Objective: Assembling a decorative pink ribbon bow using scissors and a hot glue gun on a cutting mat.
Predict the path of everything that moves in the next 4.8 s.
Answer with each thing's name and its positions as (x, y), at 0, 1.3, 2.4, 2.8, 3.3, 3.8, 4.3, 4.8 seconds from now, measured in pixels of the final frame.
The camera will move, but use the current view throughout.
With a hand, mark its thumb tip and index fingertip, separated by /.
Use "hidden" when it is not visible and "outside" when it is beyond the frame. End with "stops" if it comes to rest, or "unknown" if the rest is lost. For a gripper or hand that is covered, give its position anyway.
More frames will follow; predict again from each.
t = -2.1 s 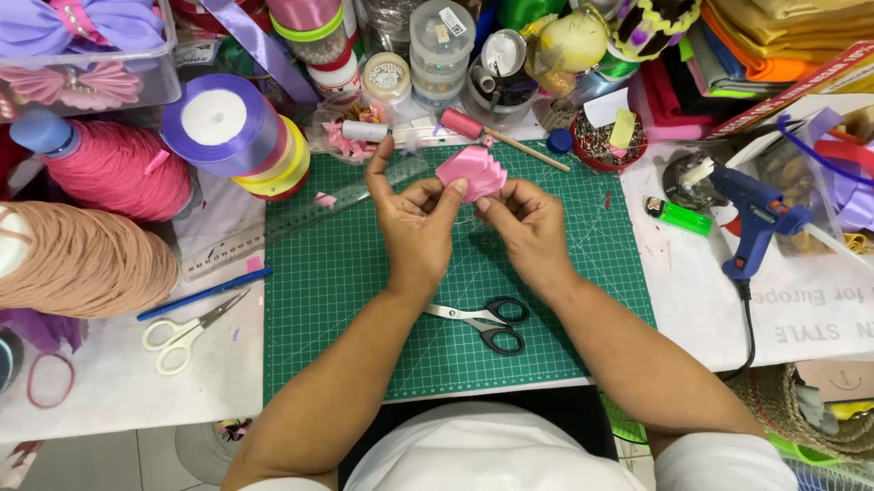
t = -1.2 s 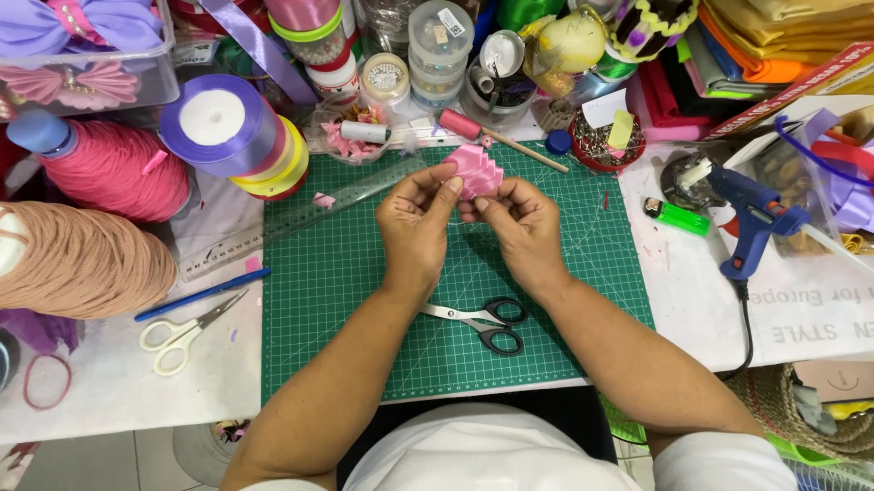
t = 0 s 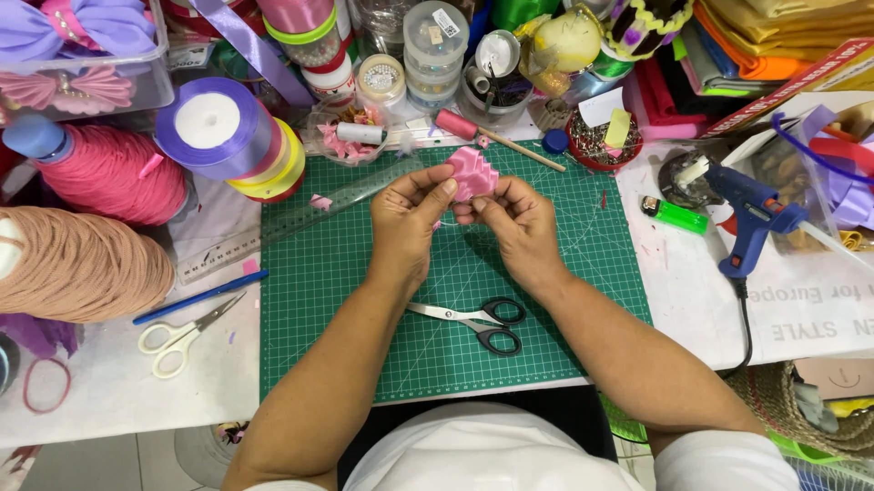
pleated pink satin ribbon piece: (472, 173) (473, 178) (489, 197) (476, 181) stops
left hand: (459, 181)/(451, 164) (463, 188)/(423, 141) (483, 202)/(486, 188) (467, 187)/(464, 174) (469, 186)/(463, 175) (471, 189)/(467, 179) stops
right hand: (473, 197)/(468, 195) (470, 213)/(474, 189) (476, 203)/(477, 190) (485, 209)/(491, 192) (474, 212)/(483, 197) (477, 213)/(481, 191) stops

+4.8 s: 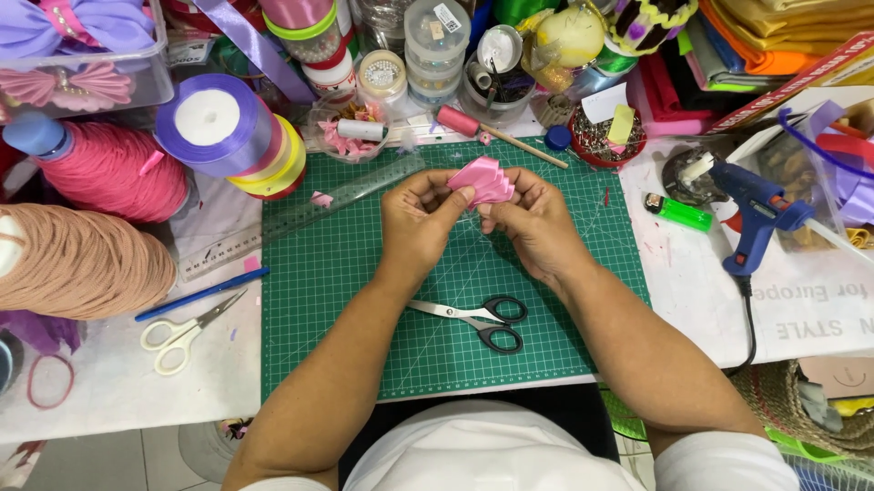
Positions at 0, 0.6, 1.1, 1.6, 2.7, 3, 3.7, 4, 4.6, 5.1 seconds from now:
pleated pink satin ribbon piece: (482, 180) (493, 195) (495, 194) (485, 193) (476, 182) stops
left hand: (476, 189)/(468, 172) (477, 210)/(463, 161) (491, 210)/(462, 151) (474, 196)/(434, 145) (458, 182)/(438, 166) (466, 182)/(463, 165) (466, 183)/(463, 164) (466, 182)/(463, 162) (461, 187)/(443, 136) (457, 188)/(438, 131)

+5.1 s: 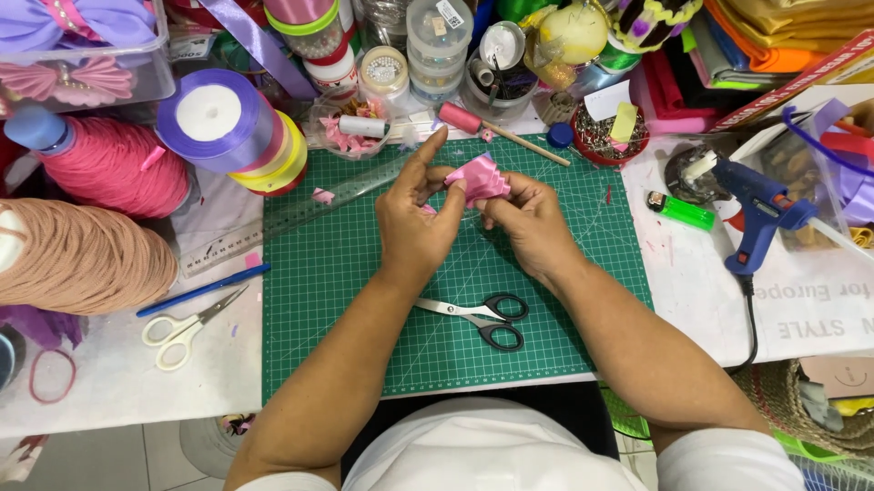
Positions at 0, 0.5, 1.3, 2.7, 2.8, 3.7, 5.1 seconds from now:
left hand: (458, 186)/(439, 128) (457, 180)/(445, 129) (456, 182)/(431, 129) (452, 183)/(413, 123) (450, 184)/(413, 123) (469, 180)/(471, 175) (481, 190)/(476, 178)
right hand: (476, 205)/(474, 189) (476, 204)/(474, 189) (476, 205)/(472, 182) (473, 209)/(470, 191) (472, 211)/(471, 192) (480, 198)/(489, 175) (478, 186)/(496, 153)

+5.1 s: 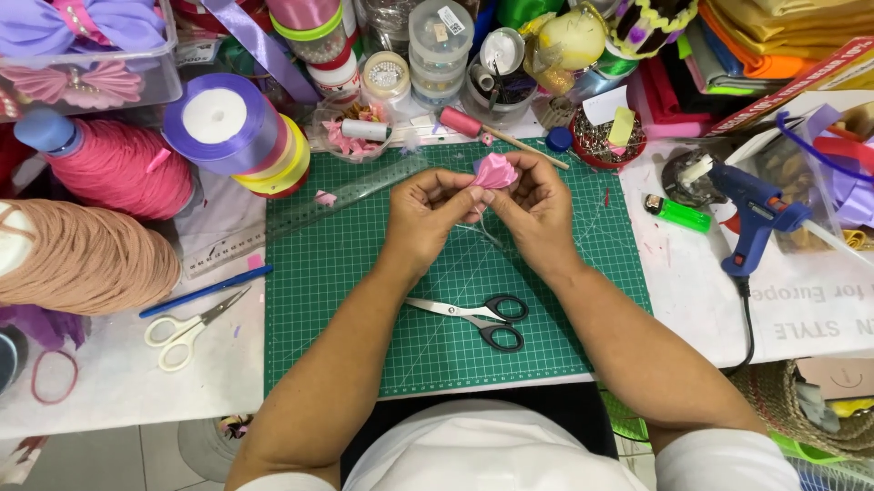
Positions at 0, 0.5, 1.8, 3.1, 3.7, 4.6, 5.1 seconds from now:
pleated pink satin ribbon piece: (494, 173) (488, 196) (477, 269) (479, 286) (476, 284) (477, 282) (470, 285)
sewing needle with white thread: (482, 218) (482, 235) (584, 197) (529, 197) (527, 208) (486, 227) (523, 204)
left hand: (482, 191)/(477, 180) (483, 204)/(488, 197) (461, 263)/(467, 262) (454, 280)/(464, 274) stops
right hand: (480, 188)/(497, 155) (495, 188)/(495, 183) (758, 93)/(745, 79) (584, 131)/(579, 133) (477, 256)/(476, 273) (501, 196)/(481, 194) (466, 256)/(468, 263)

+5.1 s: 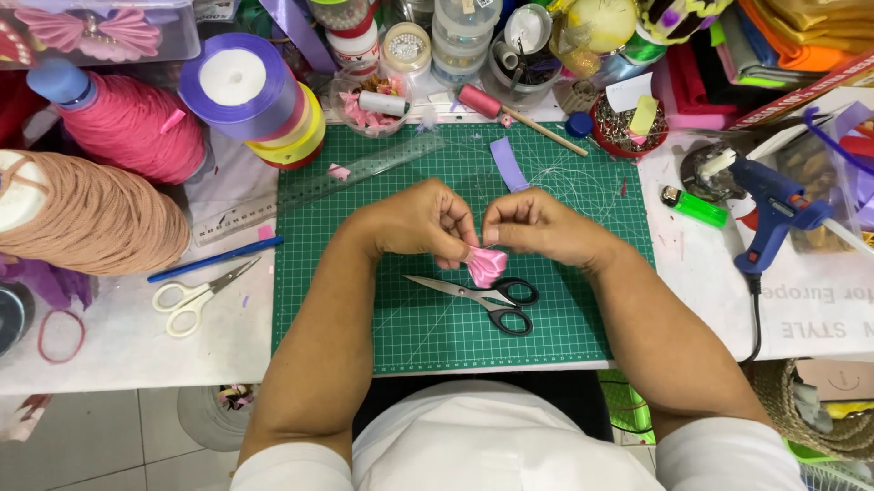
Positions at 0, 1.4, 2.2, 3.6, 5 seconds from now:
pleated pink satin ribbon piece: (485, 265) (485, 172) (479, 178) (486, 184) (467, 207)
sewing needle with white thread: (544, 185) (507, 182) (502, 186) (500, 191) (499, 201)
left hand: (465, 260)/(473, 254) (516, 194)/(501, 143) (491, 190)/(490, 130) (492, 176)/(494, 159) (474, 197)/(479, 191)
right hand: (482, 235)/(483, 243) (504, 175)/(504, 175) (501, 190)/(499, 185) (498, 193)/(497, 194) (480, 206)/(483, 186)

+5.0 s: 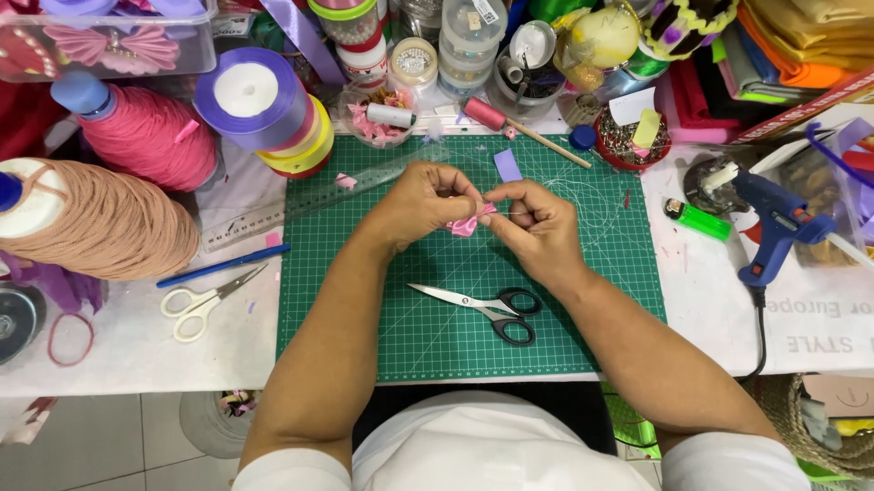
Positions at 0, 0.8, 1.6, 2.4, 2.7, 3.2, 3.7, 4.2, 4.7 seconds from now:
pleated pink satin ribbon piece: (471, 218) (469, 211) (464, 215) (493, 183) (487, 184) (479, 190) (484, 195) (505, 169) (502, 164)
left hand: (478, 208)/(483, 202) (483, 200)/(487, 183) (482, 226)/(483, 207) (480, 210)/(484, 135) (498, 209)/(501, 161) (499, 212)/(504, 175) (503, 211)/(512, 172) (520, 189)/(527, 182) (523, 189)/(526, 183)
right hand: (483, 217)/(487, 198) (488, 212)/(491, 199) (482, 219)/(479, 210) (513, 192)/(512, 186) (505, 197)/(505, 192) (501, 200)/(501, 194) (500, 193)/(500, 188) (527, 179)/(527, 176) (525, 178)/(526, 173)

